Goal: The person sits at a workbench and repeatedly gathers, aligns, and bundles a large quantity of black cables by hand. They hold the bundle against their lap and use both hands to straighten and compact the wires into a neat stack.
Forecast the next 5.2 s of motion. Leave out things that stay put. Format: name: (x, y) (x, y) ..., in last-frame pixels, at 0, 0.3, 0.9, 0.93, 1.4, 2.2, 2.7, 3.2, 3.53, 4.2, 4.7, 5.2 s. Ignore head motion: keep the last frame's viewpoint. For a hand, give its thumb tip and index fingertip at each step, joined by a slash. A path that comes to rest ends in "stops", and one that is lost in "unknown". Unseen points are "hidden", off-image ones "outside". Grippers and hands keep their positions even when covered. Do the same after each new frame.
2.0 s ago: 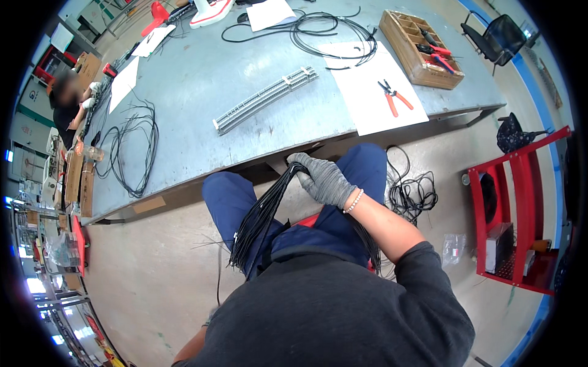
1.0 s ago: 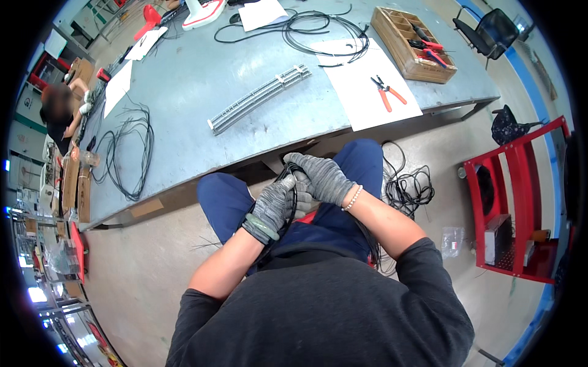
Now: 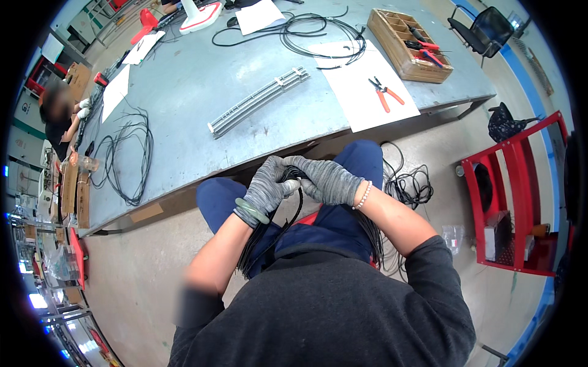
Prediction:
left hand: (298, 183)/(291, 167) (293, 183)/(289, 166) (297, 183)/(291, 170) (297, 182)/(291, 170) (302, 185)/(294, 172) (293, 189)/(300, 184) (290, 178)/(294, 170) (298, 206)/(288, 205) (243, 258)/(236, 246) (157, 328)/(154, 328) (287, 172)/(296, 172) (279, 156)/(283, 155)
right hand: (304, 182)/(285, 158) (303, 180)/(289, 157) (300, 182)/(292, 157) (300, 182)/(292, 158) (304, 182)/(293, 160) (308, 188)/(292, 160) (306, 184)/(295, 164) (303, 184)/(293, 171) (307, 178)/(300, 167) (293, 171)/(288, 161) (298, 178)/(292, 165) (299, 173)/(294, 153)

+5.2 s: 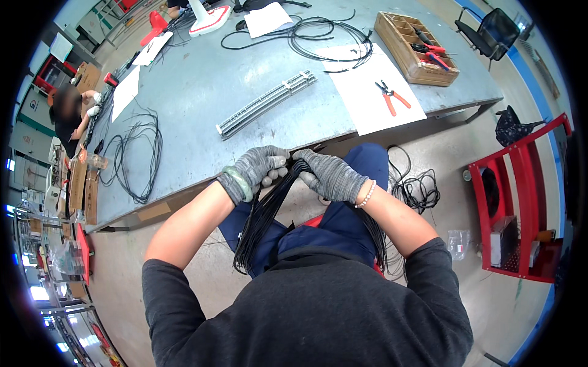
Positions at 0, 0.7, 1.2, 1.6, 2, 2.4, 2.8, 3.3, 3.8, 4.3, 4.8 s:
bundle of black cables: (294, 172) (300, 165) (296, 169) (300, 166) (301, 164) (304, 166) (303, 160) stops
left hand: (284, 158)/(288, 157) (298, 168)/(303, 161) (292, 164)/(293, 155) (295, 157)/(298, 161) (308, 193)/(310, 178) (291, 169)/(287, 157) (299, 159)/(301, 170) (303, 156)/(306, 164) (304, 160)/(303, 166) (308, 165)/(302, 161) (308, 166)/(304, 163)
right hand: (303, 174)/(299, 155) (304, 170)/(301, 158) (304, 171)/(300, 157) (305, 172)/(302, 159) (305, 175)/(298, 163) (305, 176)/(300, 163) (306, 170)/(310, 148) (312, 161)/(314, 155) (310, 176)/(305, 165) (315, 162)/(311, 151) (321, 190)/(326, 174)

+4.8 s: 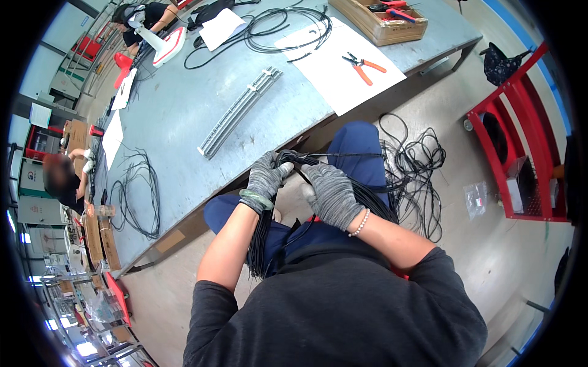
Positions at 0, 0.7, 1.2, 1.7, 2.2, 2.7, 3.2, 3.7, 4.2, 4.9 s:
left hand: (291, 164)/(286, 162) (290, 167)/(287, 163) (292, 159)/(291, 160) (293, 162)/(291, 162) (293, 162)/(292, 162) (294, 158)/(286, 154) (293, 166)/(288, 151) (285, 168)/(286, 157) (284, 168)/(283, 162) (283, 151)/(281, 156)
right hand: (306, 185)/(308, 168) (294, 161)/(283, 179) (299, 172)/(296, 165) (300, 163)/(295, 170) (299, 166)/(292, 170) (303, 197)/(303, 186) (300, 160)/(291, 144) (298, 166)/(294, 148) stops

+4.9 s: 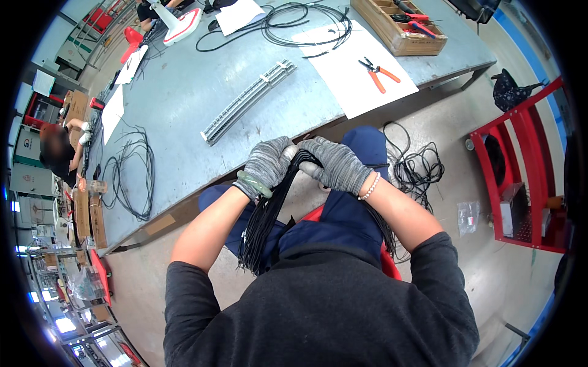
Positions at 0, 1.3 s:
left hand: (293, 147)/(289, 151) (297, 166)/(296, 158)

